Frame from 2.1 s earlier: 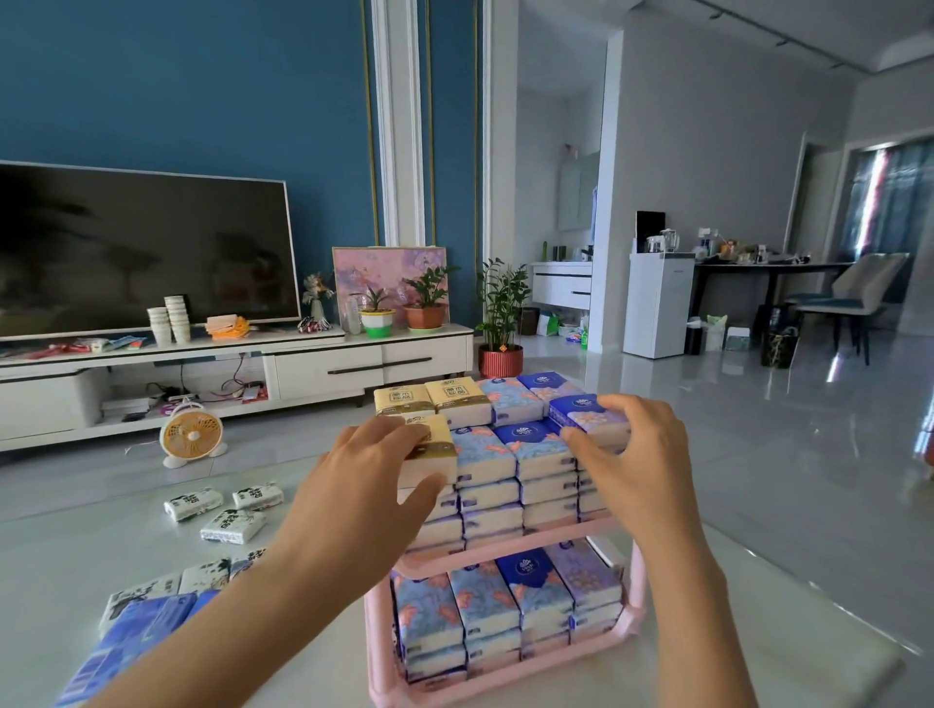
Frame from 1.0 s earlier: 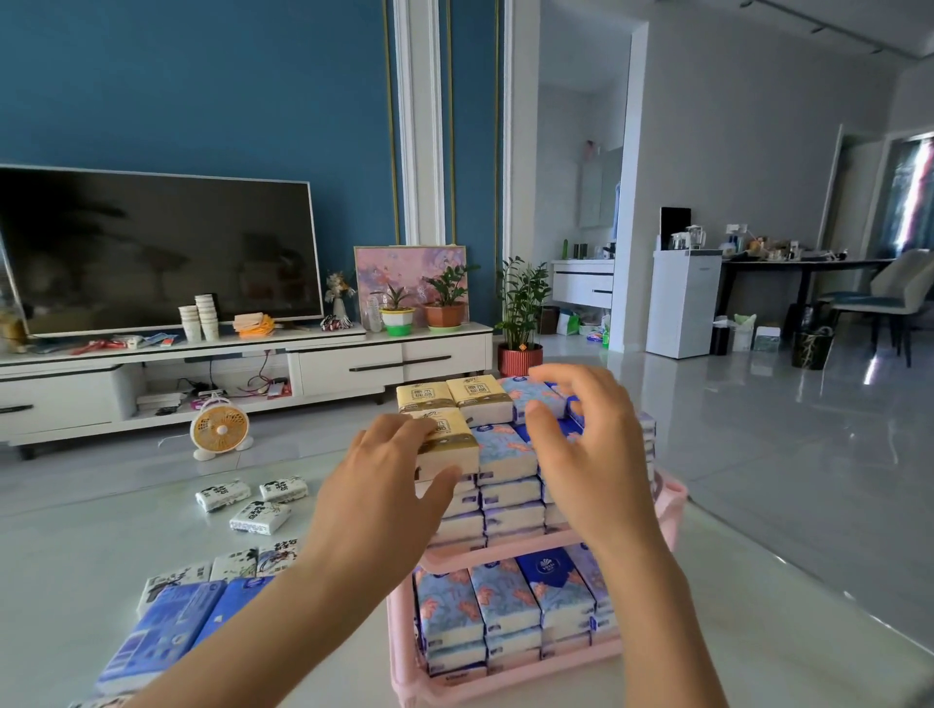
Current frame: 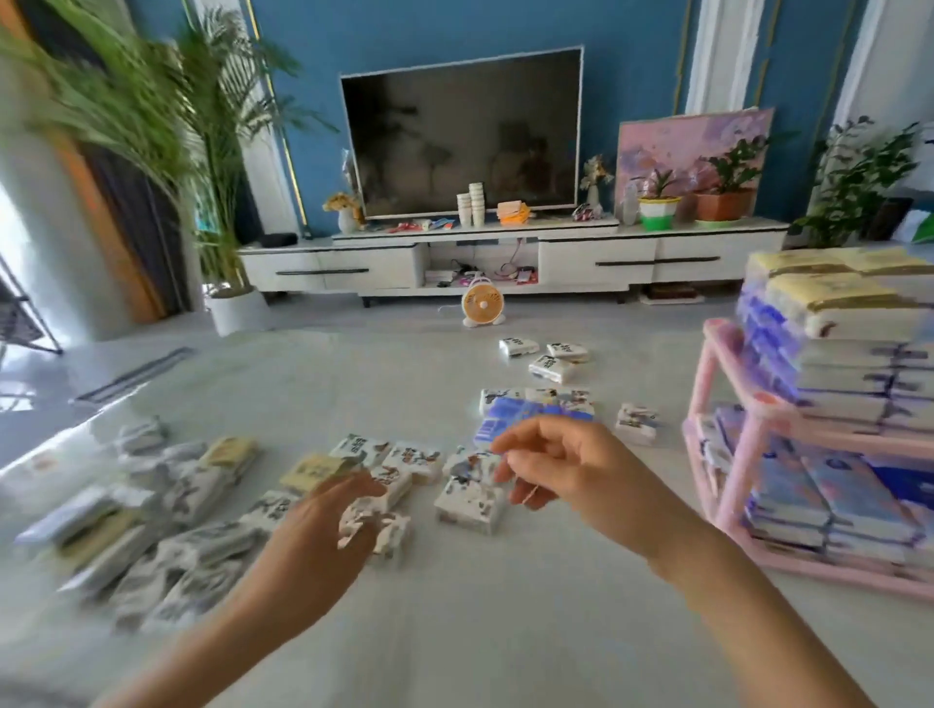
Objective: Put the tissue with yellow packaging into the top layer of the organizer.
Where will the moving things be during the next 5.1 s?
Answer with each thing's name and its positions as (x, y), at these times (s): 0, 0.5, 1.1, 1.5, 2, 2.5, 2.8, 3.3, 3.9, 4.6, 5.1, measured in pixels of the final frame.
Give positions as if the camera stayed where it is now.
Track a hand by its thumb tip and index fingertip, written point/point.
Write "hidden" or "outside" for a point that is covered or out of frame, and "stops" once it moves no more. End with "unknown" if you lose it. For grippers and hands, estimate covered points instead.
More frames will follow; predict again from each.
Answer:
yellow tissue pack: (96, 537) (67, 535) (42, 533) (31, 526) (149, 514) (528, 482) (743, 461) outside outside outside outside
yellow tissue pack: (317, 473) (317, 473) (302, 471) (283, 453) (324, 474) (603, 465) (737, 452) outside outside outside outside
left hand: (383, 518)/(401, 493) (107, 517)/(132, 480) (85, 553)/(47, 540) (107, 528)/(43, 523) (204, 484)/(216, 448) (486, 424)/(497, 417) (701, 514)/(621, 376) outside outside outside outside/(834, 224)
right hand: (506, 458)/(490, 457) (344, 538)/(324, 521) (296, 482)/(307, 450) (271, 477)/(289, 417) (292, 504)/(334, 438) (581, 478)/(593, 400) (675, 447)/(732, 393) outside outside outside outside

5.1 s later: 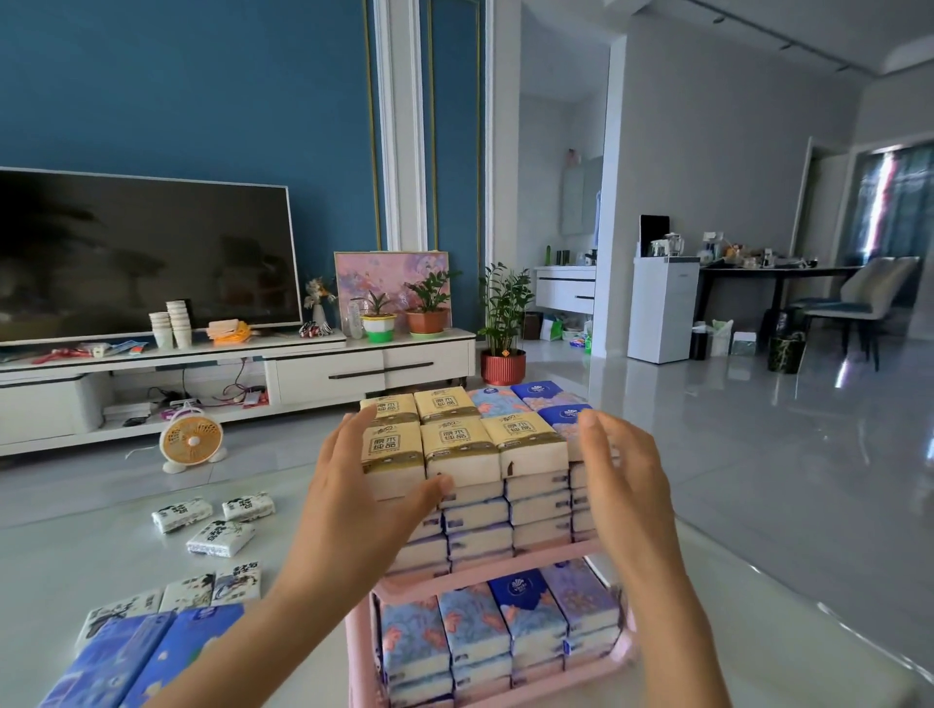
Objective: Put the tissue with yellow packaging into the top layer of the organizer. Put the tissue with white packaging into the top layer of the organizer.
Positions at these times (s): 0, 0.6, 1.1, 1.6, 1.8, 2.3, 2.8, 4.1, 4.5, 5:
pink two-tier organizer: (493, 575) (493, 575) (498, 568) (487, 593) (481, 611) (474, 681) outside outside stops
left hand: (452, 477)/(377, 388) (413, 436)/(361, 389) (351, 547)/(382, 530) (305, 556)/(348, 561) (297, 575)/(336, 569) (228, 660)/(289, 652) outside (232, 448)/(272, 528) (17, 551)/(120, 539) outside
right hand: (585, 408)/(572, 407) (585, 422)/(593, 388) (654, 477)/(616, 472) (656, 512)/(638, 529) (669, 537)/(646, 560) (683, 602)/(665, 594) (670, 637)/(636, 621) (516, 425)/(489, 506) (477, 369)/(447, 358) outside

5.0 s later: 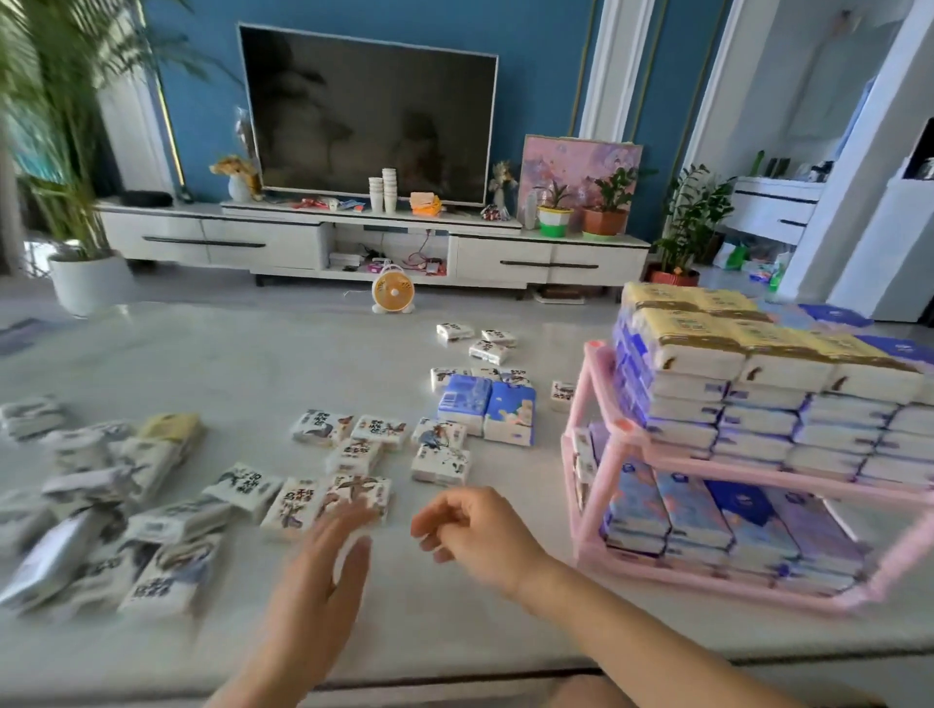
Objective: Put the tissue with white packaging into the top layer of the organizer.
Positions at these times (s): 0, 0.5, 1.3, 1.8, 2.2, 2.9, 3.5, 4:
white printed tissue pack: (441, 463) (439, 467) (449, 474) (603, 279) (611, 342) (610, 349) (605, 356) (610, 357)
white printed tissue pack: (358, 495) (358, 495) (380, 534) (529, 403) (547, 418) (564, 422) stops
left hand: (377, 535)/(396, 500) (392, 577)/(379, 529) (403, 527)/(357, 475) (569, 423)/(522, 363) (582, 450)/(544, 378) (609, 461)/(571, 374) (602, 455)/(559, 366) (609, 459)/(568, 380)
right hand: (454, 530)/(414, 534) (426, 479)/(434, 446) (409, 513)/(376, 441) (604, 282)/(573, 243) (613, 340)/(605, 320) (605, 347)/(595, 327) (600, 373)/(583, 337) (608, 355)/(593, 329)

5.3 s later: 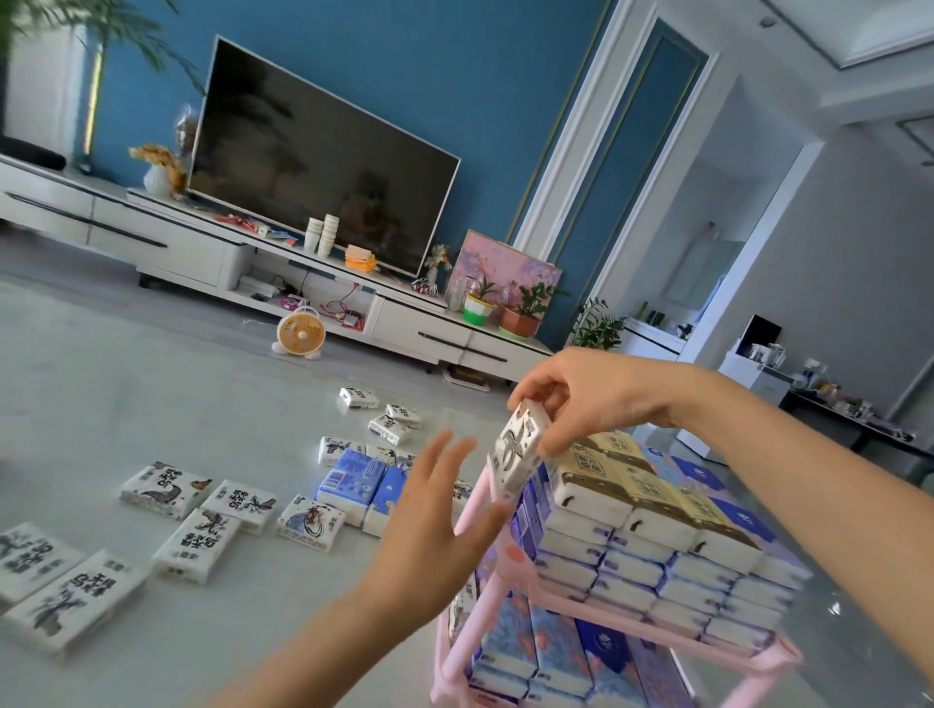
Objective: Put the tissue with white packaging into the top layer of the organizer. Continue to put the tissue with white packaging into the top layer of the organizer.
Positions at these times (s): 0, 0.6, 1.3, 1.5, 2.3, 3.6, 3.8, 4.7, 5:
white printed tissue pack: (517, 450) (519, 487) (523, 495) stops
white printed tissue pack: (196, 543) (196, 543) (196, 543) (196, 543) (196, 543) (196, 543) (194, 546) (187, 562) (199, 588)
white printed tissue pack: (76, 599) (76, 599) (76, 599) (76, 599) (76, 599) (76, 599) (76, 599) (95, 593) (98, 641)
left hand: (514, 499)/(482, 416) (562, 552)/(519, 456) (543, 517)/(519, 447) (525, 504)/(519, 440) (526, 509)/(539, 462) (565, 399)/(567, 419) (436, 425)/(444, 437) (102, 663)/(60, 614) (142, 647)/(73, 627)
right hand: (529, 455)/(499, 413) (535, 487)/(534, 462) (496, 416)/(494, 398) (557, 394)/(544, 397) (563, 417)/(550, 401) (786, 470)/(721, 483) (830, 469)/(815, 465) (149, 588)/(182, 553) (156, 598)/(214, 550)

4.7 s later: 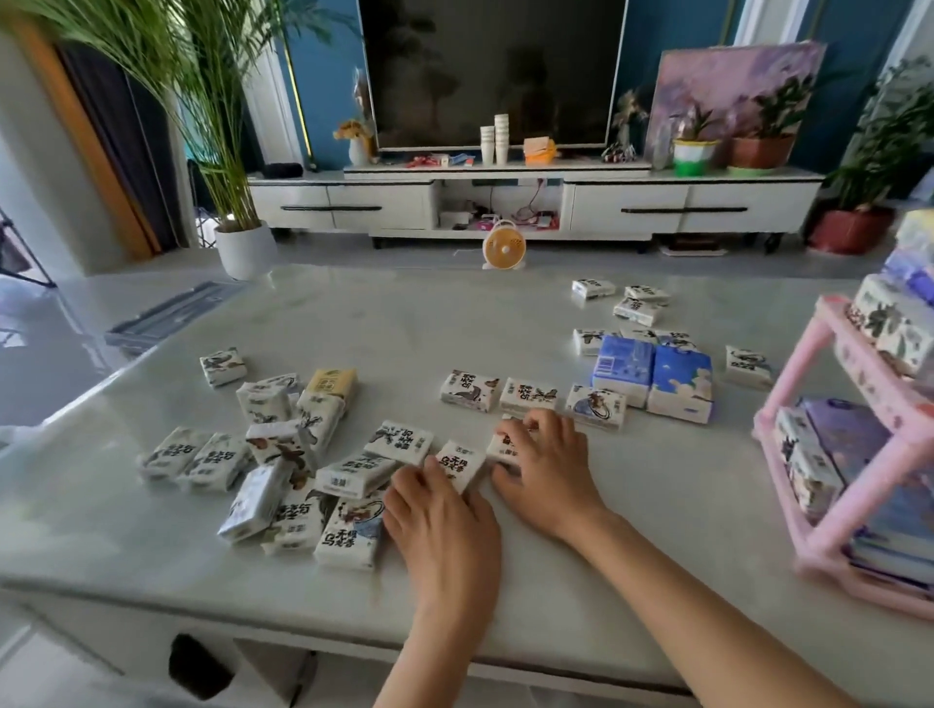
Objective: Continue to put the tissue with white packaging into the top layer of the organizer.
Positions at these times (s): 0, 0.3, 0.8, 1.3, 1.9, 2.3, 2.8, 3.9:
white printed tissue pack: (506, 444) (522, 463) (657, 493) hidden outside outside outside hidden
white printed tissue pack: (457, 466) (472, 498) (556, 510) hidden outside outside outside outside
left hand: (476, 514)/(440, 480) (503, 505)/(452, 489) (592, 499)/(566, 462) unknown
right hand: (492, 462)/(499, 437) (498, 470)/(524, 433) (663, 471)/(664, 446) unknown

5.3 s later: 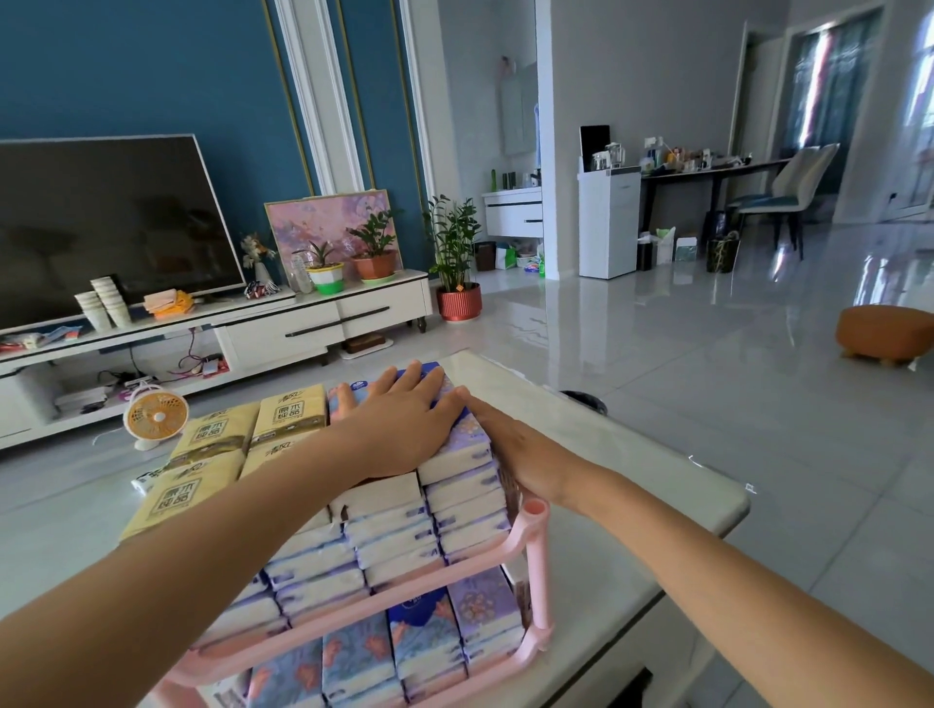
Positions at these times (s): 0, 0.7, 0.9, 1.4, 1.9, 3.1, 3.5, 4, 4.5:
left hand: (449, 405)/(453, 377) (252, 323)/(274, 316) (109, 413)/(134, 420) (190, 419)/(240, 463) outside outside outside outside outside
right hand: (464, 409)/(437, 413) (452, 328)/(450, 329) (428, 344)/(403, 392) (411, 360)/(399, 424) outside outside outside outside outside

